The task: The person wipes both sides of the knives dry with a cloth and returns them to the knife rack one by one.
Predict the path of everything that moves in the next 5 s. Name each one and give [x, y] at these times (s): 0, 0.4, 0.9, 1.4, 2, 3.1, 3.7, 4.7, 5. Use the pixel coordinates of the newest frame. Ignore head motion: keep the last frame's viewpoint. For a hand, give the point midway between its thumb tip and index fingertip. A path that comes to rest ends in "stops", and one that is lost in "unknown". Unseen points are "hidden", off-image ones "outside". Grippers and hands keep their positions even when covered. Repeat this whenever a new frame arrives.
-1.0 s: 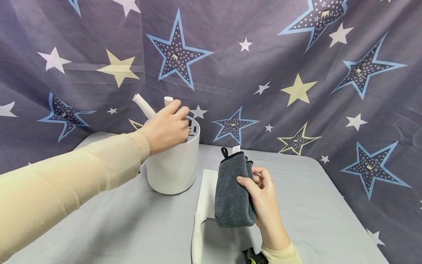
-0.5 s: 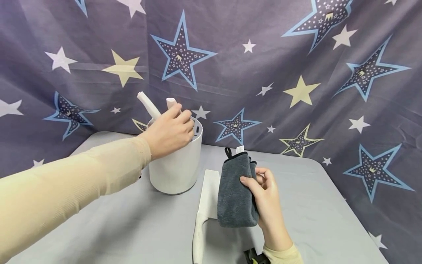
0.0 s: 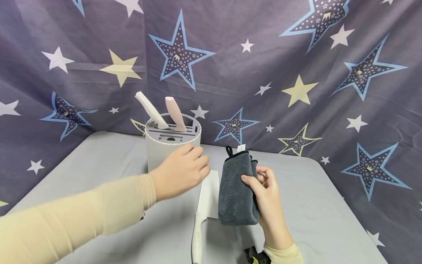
white cleaver knife: [207, 205] [207, 205] [207, 206] [203, 203] [205, 200] [226, 179] [227, 177] [212, 192] [212, 195]
dark gray cloth: [237, 189] [239, 189] [239, 189] [241, 189] [245, 195] [205, 193] [204, 192] [212, 178] [217, 171]
left hand: [196, 165] [201, 199] [197, 222] [189, 222] [189, 217] [198, 217] [197, 221] [197, 216] [198, 217]
right hand: [242, 172] [243, 172] [244, 172] [245, 171] [248, 175] [202, 198] [196, 201] [207, 187] [213, 180]

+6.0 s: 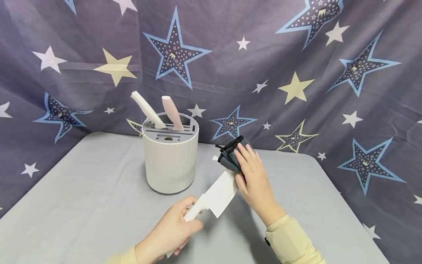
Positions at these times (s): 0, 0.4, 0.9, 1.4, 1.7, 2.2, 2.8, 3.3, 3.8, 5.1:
white cleaver knife: [218, 194] [219, 195] [219, 193] [219, 192] [219, 192] [218, 193] [217, 193] [215, 193] [214, 193] [215, 184]
dark gray cloth: [234, 155] [234, 156] [232, 158] [230, 158] [230, 158] [229, 161] [227, 162] [224, 164] [222, 167] [211, 175]
right hand: [231, 161] [230, 163] [227, 165] [226, 166] [226, 166] [224, 168] [223, 169] [220, 172] [217, 175] [206, 184]

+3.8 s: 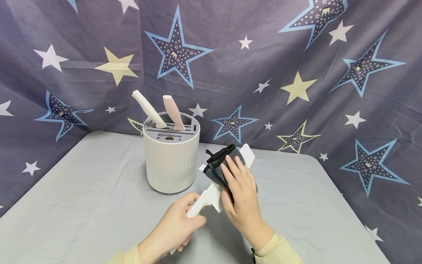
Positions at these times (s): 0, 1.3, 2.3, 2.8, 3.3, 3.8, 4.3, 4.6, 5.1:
white cleaver knife: [215, 194] [216, 185] [220, 187] [219, 187] [220, 188] [220, 188] [215, 198] stops
dark gray cloth: [223, 167] [212, 176] [215, 178] [216, 177] [217, 175] [217, 175] [218, 174] [220, 173] [224, 169]
right hand: [218, 176] [207, 185] [203, 190] [204, 189] [206, 185] [206, 185] [207, 183] [209, 181] [214, 176]

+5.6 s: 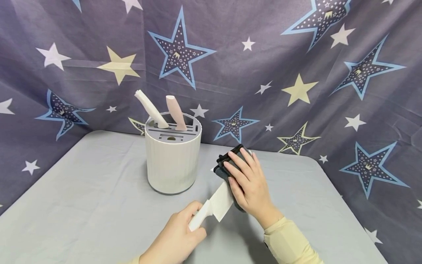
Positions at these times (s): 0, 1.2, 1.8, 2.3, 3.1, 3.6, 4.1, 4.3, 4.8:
white cleaver knife: [222, 199] [225, 200] [225, 196] [230, 193] [234, 193] [234, 191] [234, 184] [235, 182] [235, 178]
dark gray cloth: [233, 166] [254, 166] [266, 172] [264, 172] [264, 170] [262, 171] [254, 177] [252, 179] [245, 185]
left hand: [199, 225] [198, 229] [203, 223] [203, 214] [205, 214] [205, 213] [206, 209] [207, 207] [206, 203]
right hand: [222, 169] [247, 150] [272, 149] [261, 149] [267, 150] [262, 151] [255, 158] [252, 160] [247, 163]

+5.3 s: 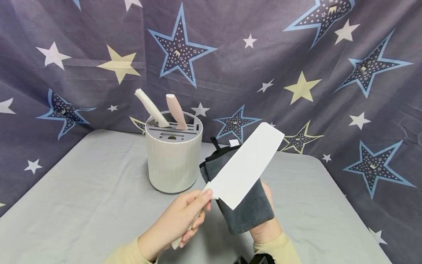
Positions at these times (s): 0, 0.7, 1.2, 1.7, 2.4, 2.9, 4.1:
white cleaver knife: [237, 177] [238, 178] [237, 180] [235, 182] [236, 186] [236, 189] [240, 194]
dark gray cloth: [241, 192] [240, 194] [244, 191] [246, 188] [257, 182] [265, 179] [286, 175]
left hand: [205, 201] [205, 200] [203, 201] [202, 202] [203, 205] [202, 207] [204, 211]
right hand: [240, 171] [240, 174] [245, 172] [249, 167] [259, 160] [267, 157] [290, 154]

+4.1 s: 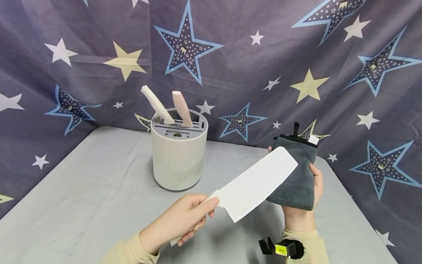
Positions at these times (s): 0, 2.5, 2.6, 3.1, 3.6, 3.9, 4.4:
white cleaver knife: [245, 193] [239, 190] [239, 190] [238, 186] [238, 181] [237, 178] [236, 174]
dark gray cloth: [292, 174] [291, 174] [289, 174] [278, 177] [266, 181] [260, 183] [249, 188]
left hand: [209, 209] [203, 206] [203, 206] [204, 203] [206, 200] [206, 199] [206, 196]
right hand: [297, 153] [290, 154] [288, 155] [273, 159] [263, 163] [257, 164] [246, 169]

